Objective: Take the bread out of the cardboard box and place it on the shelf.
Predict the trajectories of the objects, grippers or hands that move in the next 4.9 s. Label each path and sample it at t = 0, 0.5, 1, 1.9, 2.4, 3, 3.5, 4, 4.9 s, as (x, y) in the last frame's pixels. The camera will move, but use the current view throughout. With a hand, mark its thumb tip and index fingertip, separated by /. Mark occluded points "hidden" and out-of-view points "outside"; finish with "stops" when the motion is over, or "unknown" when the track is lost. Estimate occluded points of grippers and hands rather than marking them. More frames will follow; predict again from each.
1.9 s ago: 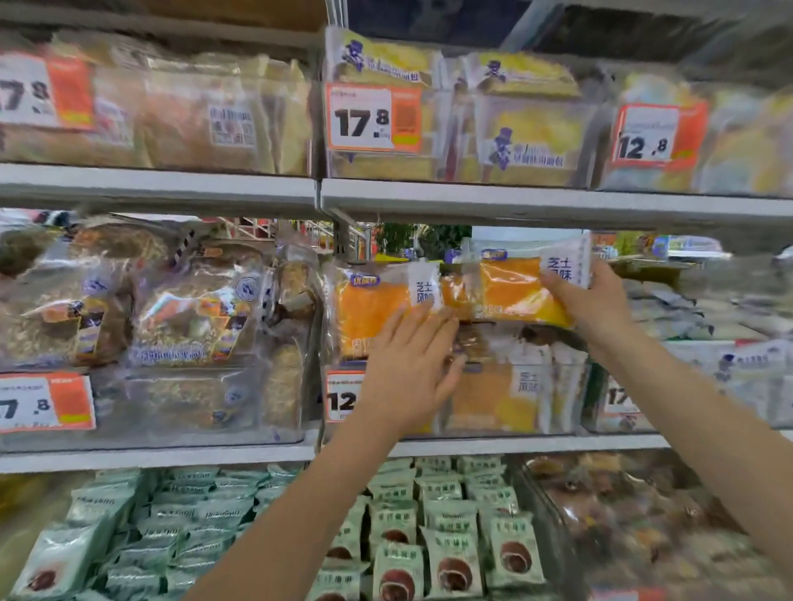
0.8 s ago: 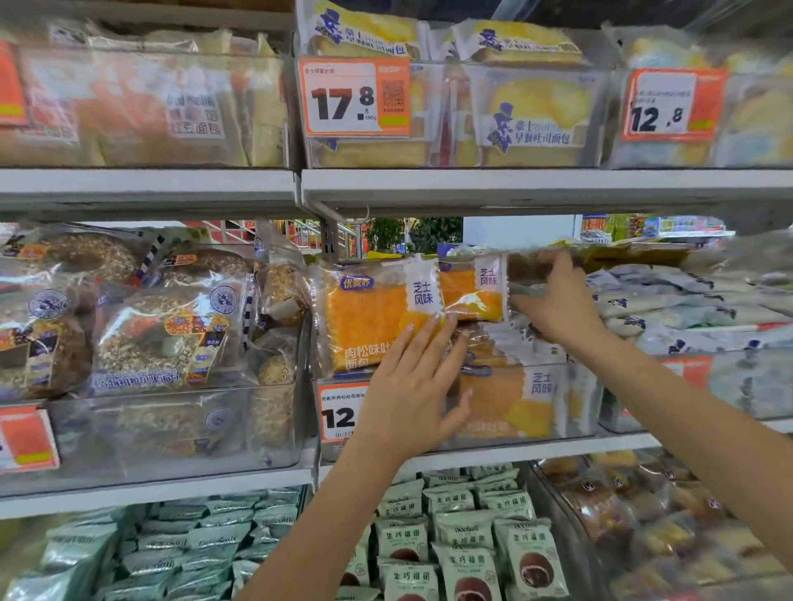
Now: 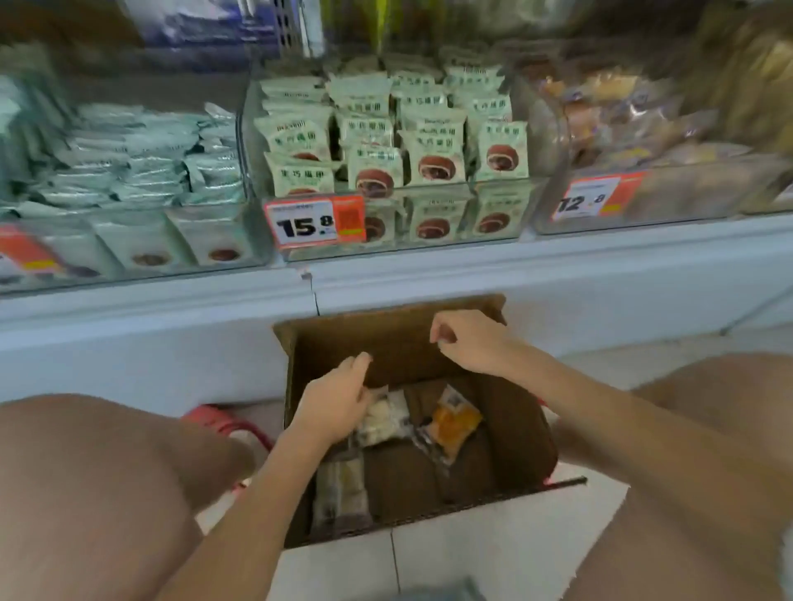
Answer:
orange cheese toast packet: (451, 424) (446, 422) (440, 455) (402, 406) (414, 307) outside outside outside outside
left hand: (369, 380)/(370, 347) (336, 453)/(333, 429) (338, 464)/(334, 439) (400, 413)/(393, 401) (321, 263)/(373, 279) outside outside outside (399, 266)/(402, 243)
right hand: (439, 337)/(431, 341) (462, 409)/(465, 397) (441, 456)/(460, 417) (424, 379)/(415, 382) (478, 261)/(437, 264) outside outside outside (413, 238)/(392, 218)

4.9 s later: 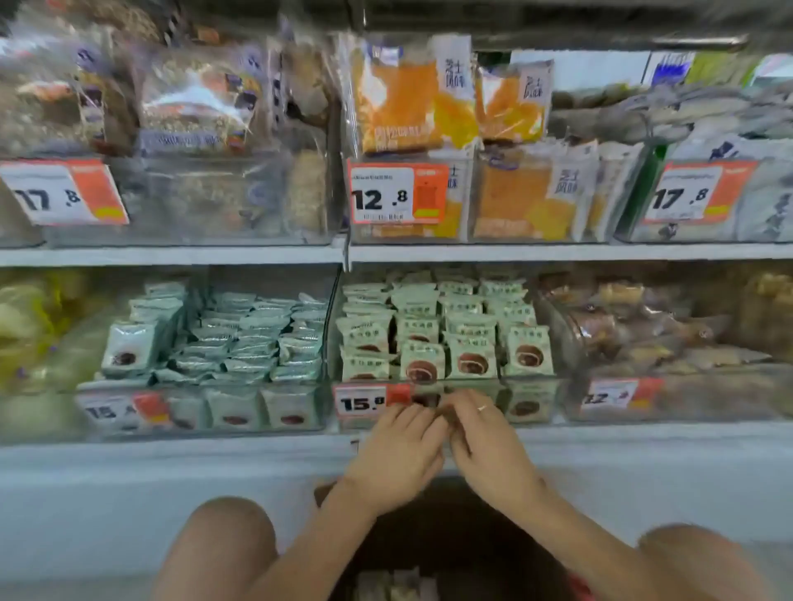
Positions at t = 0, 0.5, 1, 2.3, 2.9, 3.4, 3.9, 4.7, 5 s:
orange cheese toast packet: hidden outside outside outside outside (421, 537) (538, 246) (515, 103) (515, 94)
left hand: (438, 449)/(441, 428) outside/(353, 584) outside outside outside (407, 524)/(398, 525) (408, 201)/(417, 234) (475, 180)/(467, 152) (467, 183)/(475, 148)
right hand: (451, 426)/(434, 407) outside/(428, 589) outside/(402, 581) outside outside (480, 511)/(459, 513) (576, 220)/(561, 216) (525, 79)/(563, 64) (524, 67)/(575, 28)

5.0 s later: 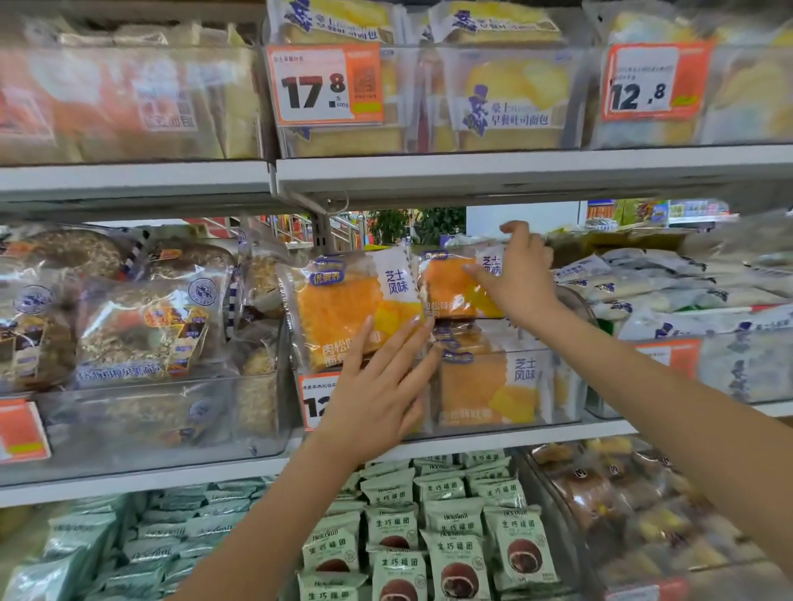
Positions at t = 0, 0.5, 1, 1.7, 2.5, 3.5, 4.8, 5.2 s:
orange cheese toast packet: outside outside outside outside outside outside (467, 287) (466, 291)
left hand: (423, 380)/(428, 341) (348, 332)/(346, 276) (363, 429)/(360, 396) outside outside outside (407, 351)/(406, 307) (401, 357)/(400, 314)
right hand: (464, 261)/(504, 229) (373, 338)/(383, 250) (390, 394)/(384, 338) outside outside outside (474, 281)/(507, 253) (488, 293)/(532, 261)

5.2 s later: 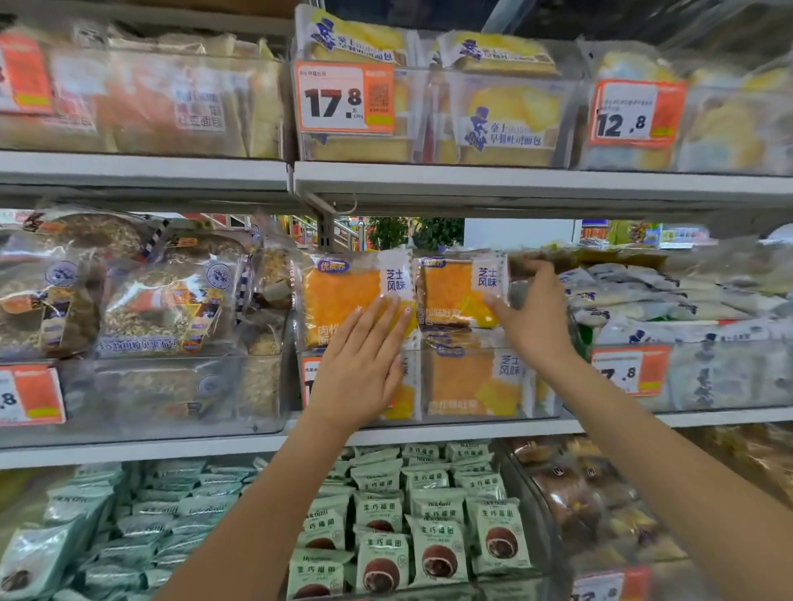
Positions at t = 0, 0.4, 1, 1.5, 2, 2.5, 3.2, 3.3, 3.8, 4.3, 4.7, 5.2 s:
orange cheese toast packet: hidden hidden outside outside outside outside outside outside (474, 468) (467, 285) (470, 290) (480, 289)
orange cheese toast packet: (356, 297) (356, 297) (356, 297) (356, 297) (356, 297) (356, 297) (356, 297) (356, 297) (356, 297) (356, 297) (356, 297) (374, 291)
left hand: (398, 348)/(400, 308) (372, 526)/(382, 489) outside outside outside outside outside outside (383, 451)/(392, 462) (395, 353)/(393, 306) (389, 351)/(381, 302) (340, 313)/(311, 274)
right hand: (481, 294)/(523, 267) (450, 520)/(456, 497) outside outside outside outside outside outside (490, 481)/(485, 453) (470, 280)/(492, 263) (483, 272)/(534, 241) (400, 293)/(417, 261)

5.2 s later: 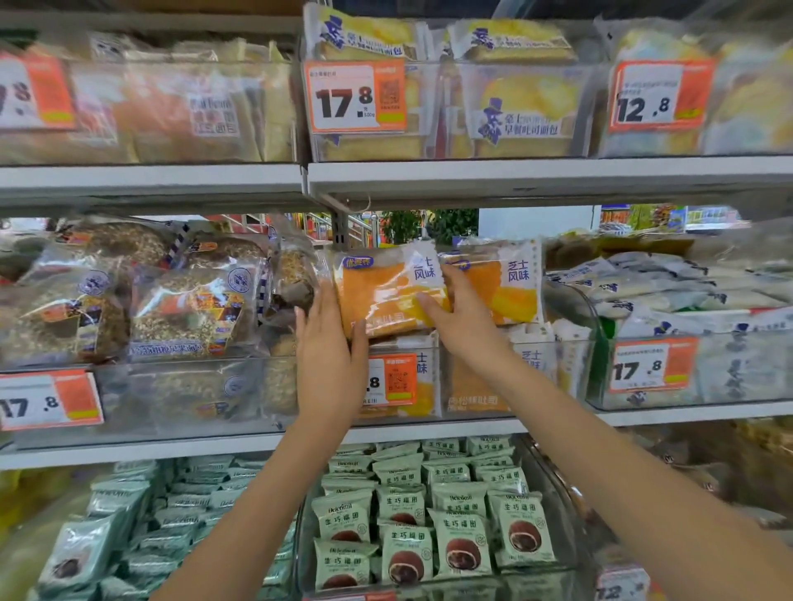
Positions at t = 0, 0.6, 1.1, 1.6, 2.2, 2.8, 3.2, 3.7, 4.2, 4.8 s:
orange cheese toast packet: (496, 285) (493, 285) (485, 293) (486, 293) (491, 287) (498, 291) (484, 296) (495, 299) (493, 290) (490, 293)
orange cheese toast packet: (389, 290) (374, 294) (377, 291) (374, 291) (374, 291) (378, 292) (374, 287) (374, 295) (381, 286) (382, 293)
left hand: (356, 313)/(327, 275) (451, 302)/(435, 243) (411, 268)/(395, 244) (443, 270)/(445, 262) (441, 252)/(443, 249) (336, 251)/(325, 237) (325, 235)/(328, 240) (314, 255)/(317, 259) (318, 266)/(316, 261) (385, 274)/(354, 235)
right hand: (416, 292)/(432, 258) (511, 289)/(549, 246) (528, 257)/(533, 265) (539, 260)/(543, 263) (541, 274)/(554, 269) (459, 271)/(453, 243) (453, 266)/(457, 264) (471, 259)/(469, 265) (482, 248)/(481, 253) (481, 279)/(497, 243)

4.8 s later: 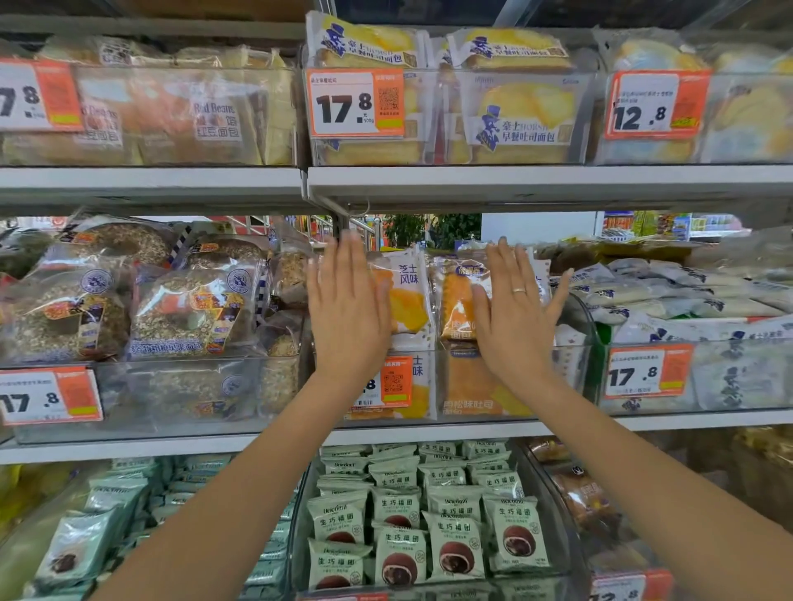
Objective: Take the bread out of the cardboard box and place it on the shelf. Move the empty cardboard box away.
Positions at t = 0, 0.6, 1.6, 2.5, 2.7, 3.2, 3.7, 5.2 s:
left hand: (382, 276)/(352, 238) (419, 318)/(402, 274) outside outside outside outside outside unknown
right hand: (477, 283)/(493, 247) (470, 299)/(493, 255) outside outside outside unknown

